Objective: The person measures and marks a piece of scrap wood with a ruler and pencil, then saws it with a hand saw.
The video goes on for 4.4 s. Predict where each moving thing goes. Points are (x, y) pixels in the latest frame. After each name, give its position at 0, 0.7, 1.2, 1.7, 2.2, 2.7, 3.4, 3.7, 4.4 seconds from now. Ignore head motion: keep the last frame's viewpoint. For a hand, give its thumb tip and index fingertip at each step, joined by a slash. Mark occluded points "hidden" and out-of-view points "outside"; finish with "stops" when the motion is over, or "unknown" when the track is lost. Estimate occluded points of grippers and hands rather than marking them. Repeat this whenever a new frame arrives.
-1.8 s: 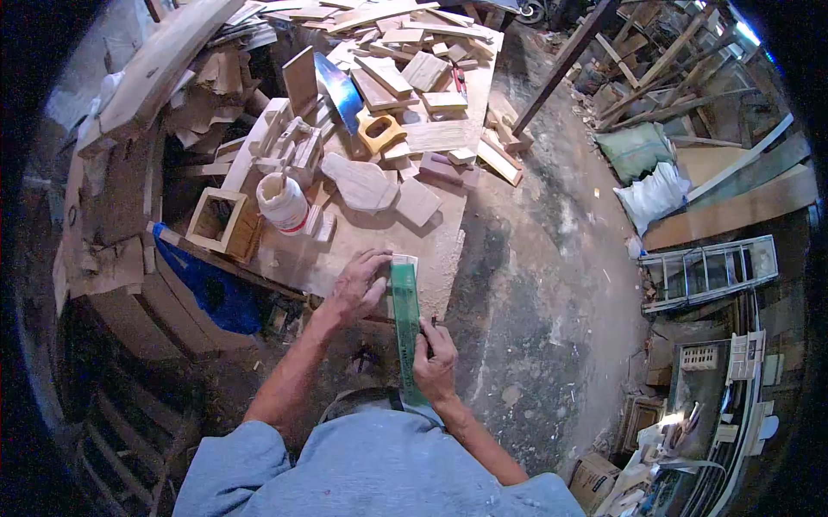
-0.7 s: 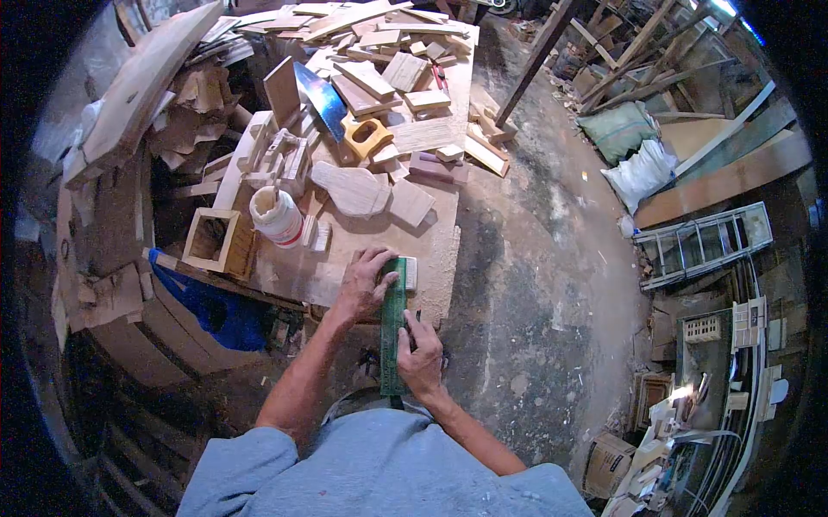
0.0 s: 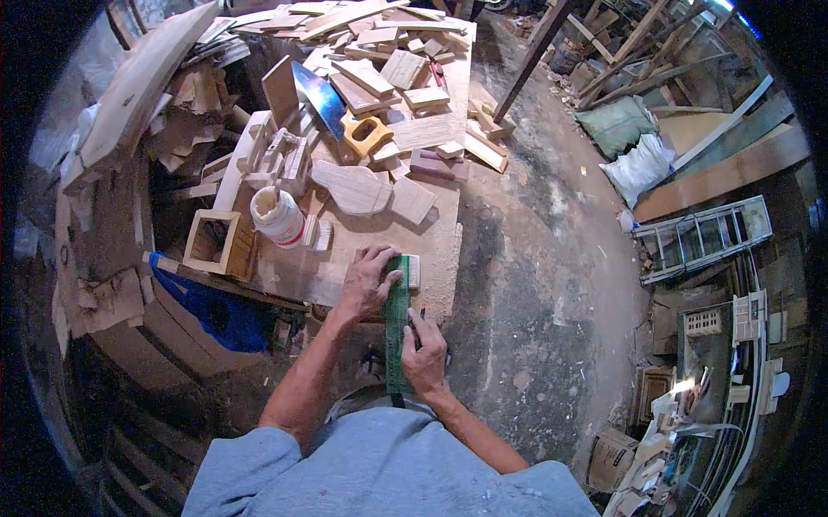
dark pencil: (423, 315) (423, 316) (426, 319) (426, 319) (425, 318) (455, 277) (424, 263) stops
left hand: (396, 273)/(396, 253) (398, 274)/(398, 252) (397, 272)/(389, 249) (400, 276)/(390, 255) (399, 276)/(392, 256) (398, 275)/(392, 254) (400, 277)/(392, 253) (395, 278)/(370, 260) (392, 277)/(386, 252)
right hand: (409, 328)/(412, 309) (410, 330)/(413, 311) (411, 332)/(415, 313) (410, 331)/(414, 313) (410, 331)/(414, 312) (449, 287)/(451, 274) (413, 269)/(413, 259) stops

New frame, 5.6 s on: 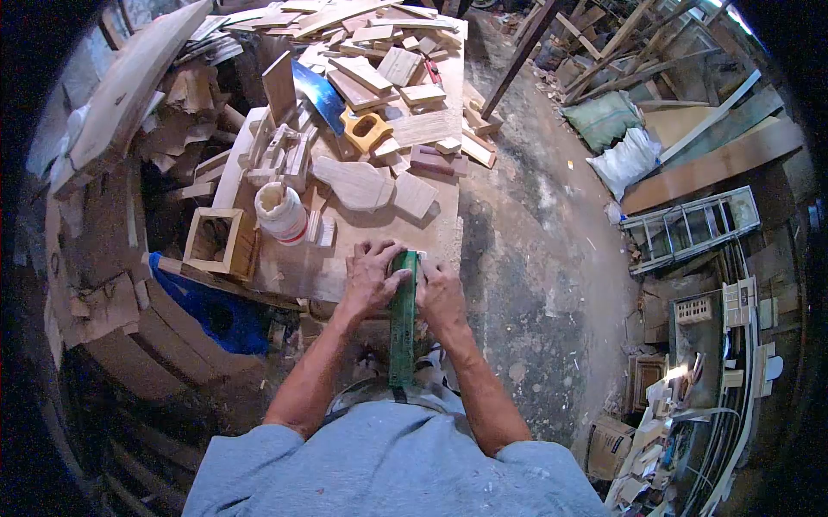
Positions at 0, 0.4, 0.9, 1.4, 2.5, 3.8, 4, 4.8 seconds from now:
green plastic ruler: (402, 318) (403, 318) (403, 318) (415, 297) (363, 112) (373, 215) (402, 132) (461, 72)
dark pencil: (422, 268) (436, 277) (424, 317) hidden hidden hidden hidden hidden
small pale wood block: (417, 265) (416, 268) (416, 267) (413, 266) (415, 249) (411, 253) (407, 250) (402, 248)
left hand: (406, 276)/(401, 248) (406, 275)/(401, 249) (406, 276)/(400, 249) (398, 267)/(389, 243) (443, 258)/(390, 244) (434, 257)/(389, 249) (430, 259)/(388, 249) (424, 256)/(385, 245)
right hand: (420, 274)/(422, 266) (435, 289)/(434, 270) (427, 318)/(426, 308) (409, 335)/(432, 304) (387, 139)/(384, 111) (417, 213)/(396, 200) (439, 151)/(427, 134) (464, 89)/(467, 83)

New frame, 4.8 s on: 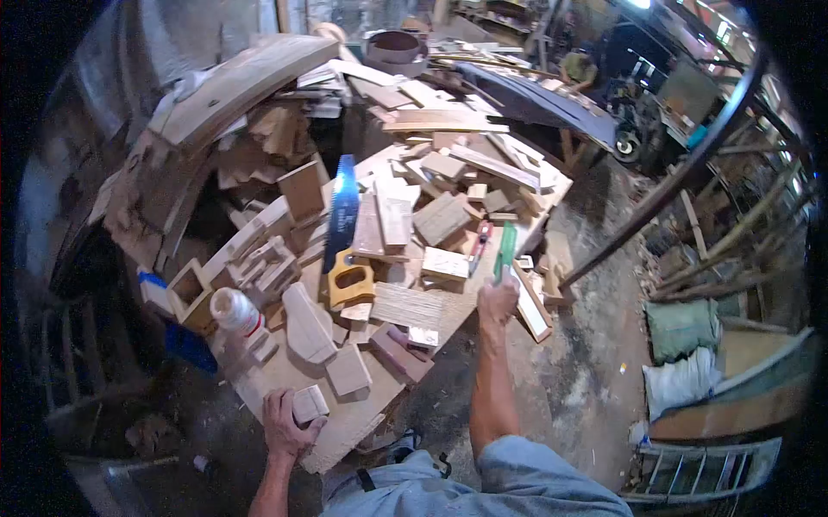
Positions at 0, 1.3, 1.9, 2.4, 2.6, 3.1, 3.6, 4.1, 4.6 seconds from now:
green plastic ruler: (505, 255) (426, 246) stops
small pale wood block: (308, 405) (307, 406) (315, 425) (324, 438) (330, 437) (332, 437) stops
hand saw with yellow handle: (344, 238) (339, 239) (334, 417) outside outside (266, 499) (263, 501) stops
left hand: (323, 423)/(294, 394) (318, 424)/(292, 392) (314, 443)/(307, 406) (311, 448)/(320, 418) (320, 438)/(330, 418) (330, 443)/(343, 420) (329, 446)/(345, 420) unknown
right hand: (493, 278)/(504, 271) (344, 259)/(344, 268) outside/(381, 497) outside outside (230, 509)/outside (227, 512)/outside stops

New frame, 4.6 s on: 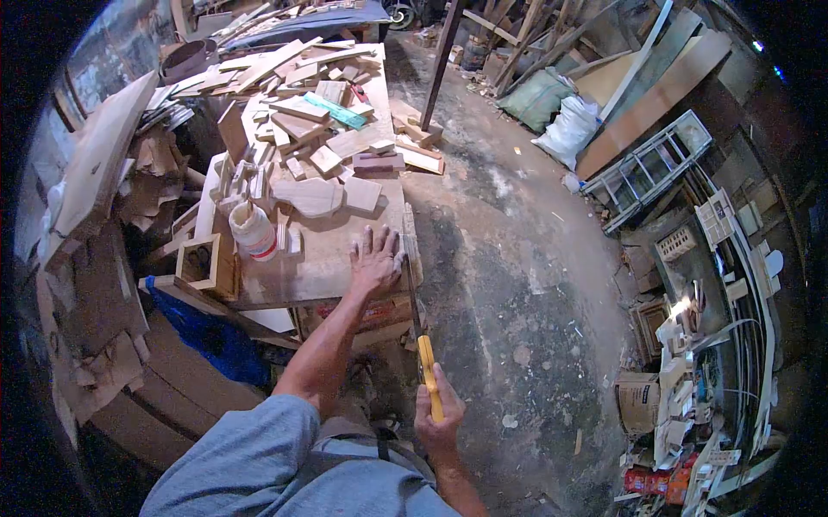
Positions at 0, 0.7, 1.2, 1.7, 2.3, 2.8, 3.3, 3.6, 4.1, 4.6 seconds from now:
right hand: (423, 387)/(436, 365) (420, 393)/(437, 371) (416, 390)/(434, 366) (427, 390)/(438, 368) (423, 383)/(437, 361) (425, 383)/(438, 361) (423, 379)/(435, 357) (423, 380)/(439, 356) (419, 372)/(431, 350) (413, 373)/(425, 352)

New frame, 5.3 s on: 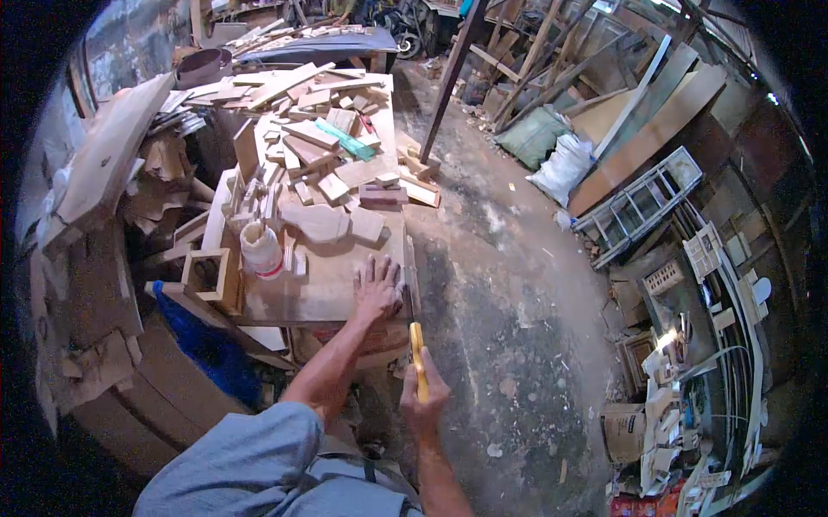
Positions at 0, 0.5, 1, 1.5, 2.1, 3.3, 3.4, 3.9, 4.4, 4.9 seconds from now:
hand saw with yellow handle: (414, 323) (416, 323) (423, 369) (425, 341) (414, 332) (417, 325) (416, 340) (416, 341) (427, 399) (427, 368)
right hand: (415, 368)/(426, 350) (415, 376)/(425, 357) (427, 430)/(442, 409) (427, 392)/(442, 373) (414, 381)/(423, 363) (419, 373)/(429, 355) (419, 388)/(430, 368) (415, 399)/(424, 379) (431, 457)/(445, 437) (423, 423)/(442, 401)

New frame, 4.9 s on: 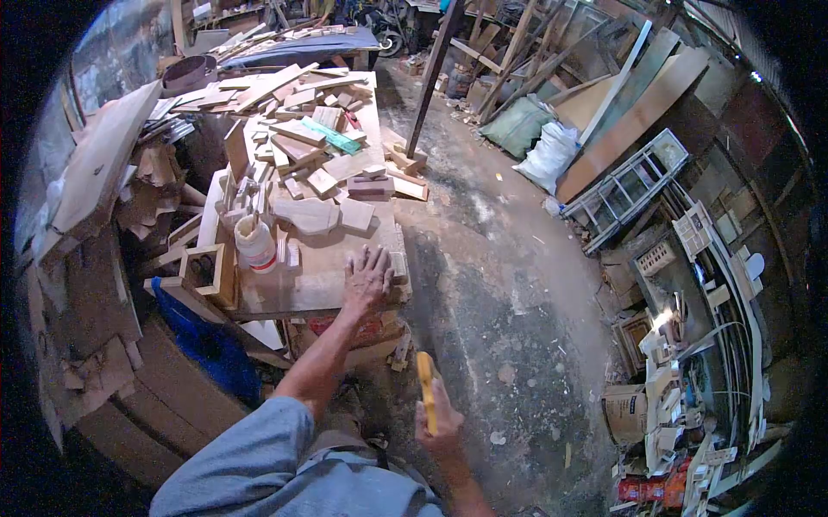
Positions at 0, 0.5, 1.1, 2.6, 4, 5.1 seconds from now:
hand saw with yellow handle: (422, 346) (400, 329) (421, 325) (417, 293) (416, 338) (400, 339)
right hand: (421, 403)/(438, 379) (391, 390)/(403, 365) (431, 381)/(443, 362) (421, 334)/(434, 315) (408, 400)/(425, 376) (388, 399)/(398, 374)

